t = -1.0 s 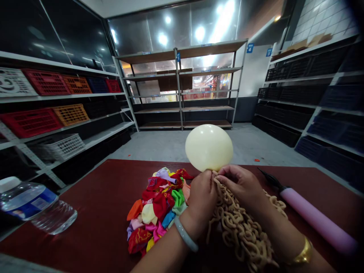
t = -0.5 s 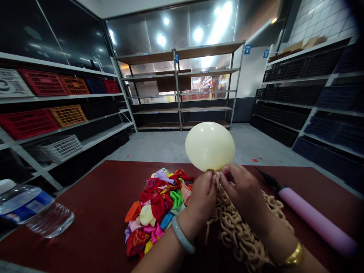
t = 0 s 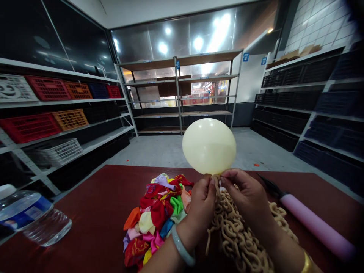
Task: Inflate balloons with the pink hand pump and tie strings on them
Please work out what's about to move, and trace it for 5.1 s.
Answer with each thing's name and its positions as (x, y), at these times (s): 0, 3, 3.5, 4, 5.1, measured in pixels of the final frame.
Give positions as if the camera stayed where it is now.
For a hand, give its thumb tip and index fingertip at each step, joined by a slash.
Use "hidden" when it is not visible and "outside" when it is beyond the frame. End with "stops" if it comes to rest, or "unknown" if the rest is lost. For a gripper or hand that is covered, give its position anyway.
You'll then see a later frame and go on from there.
pale yellow balloon: (209, 146) (196, 144) (170, 161) (152, 183) (152, 183)
lilac printed balloon: (163, 180) (163, 180) (163, 180) (187, 165) (179, 165)
pink hand pump: (310, 221) (310, 221) (310, 221) (310, 221) (272, 179)
left hand: (215, 180)/(219, 187) (195, 169)/(192, 172) (162, 161)/(163, 161) (165, 162)/(179, 175) (174, 162)/(177, 163)
right hand: (223, 180)/(222, 179) (203, 158)/(202, 161) (178, 182)/(181, 181) unknown

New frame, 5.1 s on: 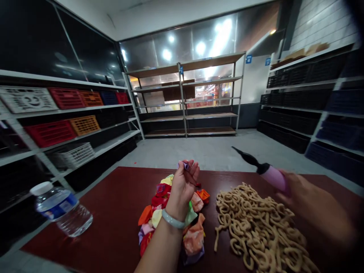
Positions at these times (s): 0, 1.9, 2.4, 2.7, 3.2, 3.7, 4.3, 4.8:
lilac printed balloon: (186, 166) (156, 160) (174, 170) (169, 184) (149, 164) (166, 168) (164, 169) (149, 166)
pink hand pump: (276, 178) (231, 188) (232, 188) (223, 185) (229, 190) (224, 194) (230, 192) (236, 185)
left hand: (182, 163)/(185, 164) (176, 161)/(181, 165) (198, 167)/(203, 176) (186, 164)/(194, 178) (170, 159)/(175, 174) (187, 163)/(193, 181) (186, 164)/(193, 179) (173, 158)/(177, 171)

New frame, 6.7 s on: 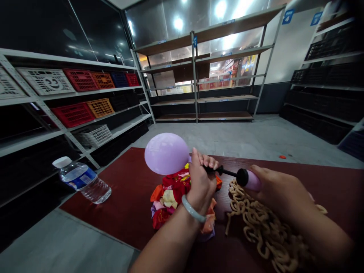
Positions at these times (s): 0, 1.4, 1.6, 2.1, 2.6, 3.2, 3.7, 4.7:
lilac printed balloon: (167, 154) (144, 155) (160, 156) (143, 152) (170, 161) (164, 151) (149, 149) (154, 155)
pink hand pump: (254, 180) (260, 175) (256, 180) (261, 175) (250, 182) (261, 178) (260, 177) (265, 177)
left hand: (194, 148)/(202, 163) (179, 141)/(185, 155) (195, 148)/(203, 164) (182, 142)/(189, 157) (208, 152)/(218, 169) (195, 146)/(203, 161) (184, 142)/(192, 156) (188, 144)/(196, 158)
right hand: (246, 186)/(250, 174) (252, 179)/(251, 165) (246, 182)/(248, 169) (252, 180)/(252, 165) (243, 185)/(243, 173) (251, 182)/(252, 167) (252, 180)/(251, 167) (253, 180)/(255, 167)

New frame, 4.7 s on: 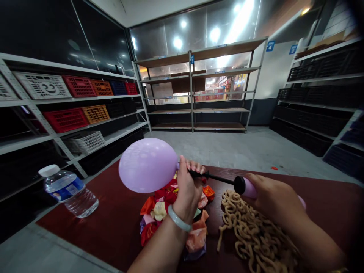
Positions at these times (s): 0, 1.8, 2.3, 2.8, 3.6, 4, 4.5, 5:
lilac printed balloon: (148, 165) (164, 164) (133, 158) (164, 165) (155, 164) (161, 167) (151, 164) (169, 160)
pink hand pump: (253, 189) (240, 194) (243, 190) (238, 194) (248, 192) (239, 193) (263, 183) (250, 192)
left hand: (181, 155)/(189, 169) (199, 164)/(207, 179) (173, 153)/(181, 166) (202, 166)/(210, 180) (191, 160)/(198, 173) (199, 162)/(207, 177) (185, 152)/(191, 164) (206, 162)/(213, 176)
right hand: (244, 192)/(245, 179) (234, 201)/(236, 186) unknown

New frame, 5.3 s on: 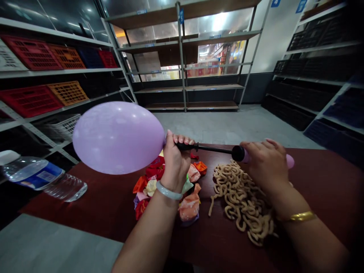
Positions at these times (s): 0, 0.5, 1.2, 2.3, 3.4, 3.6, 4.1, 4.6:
lilac printed balloon: (119, 138) (148, 146) (128, 148) (134, 150) (138, 150) (118, 146) (128, 153) (122, 144)
pink hand pump: (256, 156) (244, 166) (258, 161) (250, 165) (242, 168) (245, 164) (250, 164) (242, 166)
left hand: (171, 129)/(177, 143) (196, 142)/(206, 155) (178, 134)/(188, 150) (189, 138)/(199, 153) (195, 142)/(205, 157) (185, 137)/(194, 152) (180, 139)/(190, 152) (181, 137)/(190, 151)
right hand: (241, 157)/(240, 146) (226, 166)/(227, 155) (236, 161)/(238, 150) (228, 165)/(229, 154) (224, 167)/(226, 157) (229, 164)/(229, 153) (233, 164)/(232, 154) (229, 165)/(228, 154)

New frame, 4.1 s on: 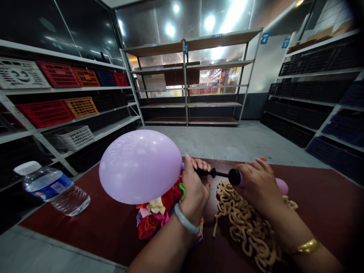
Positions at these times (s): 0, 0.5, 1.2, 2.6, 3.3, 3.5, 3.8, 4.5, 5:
lilac printed balloon: (140, 167) (136, 158) (157, 160) (174, 138) (253, 130) (250, 127) (240, 112) (240, 138) (220, 141)
pink hand pump: (252, 181) (244, 182) (245, 193) (309, 194) (343, 219) stops
left hand: (187, 155)/(196, 167) (188, 153)/(196, 166) (200, 158)/(208, 172) (213, 156)/(212, 174) (242, 186)/(239, 192) (247, 184)/(242, 193) (238, 171)/(240, 179) (221, 159)/(222, 168) (215, 155)/(215, 161)
right hand: (236, 181)/(235, 171) (232, 182)/(231, 171) (224, 186)/(222, 171) (286, 183)/(296, 183) (236, 178)/(232, 169) (243, 174)/(240, 169) (242, 165)/(241, 169) (248, 178)/(248, 179) (283, 257)/(273, 249)

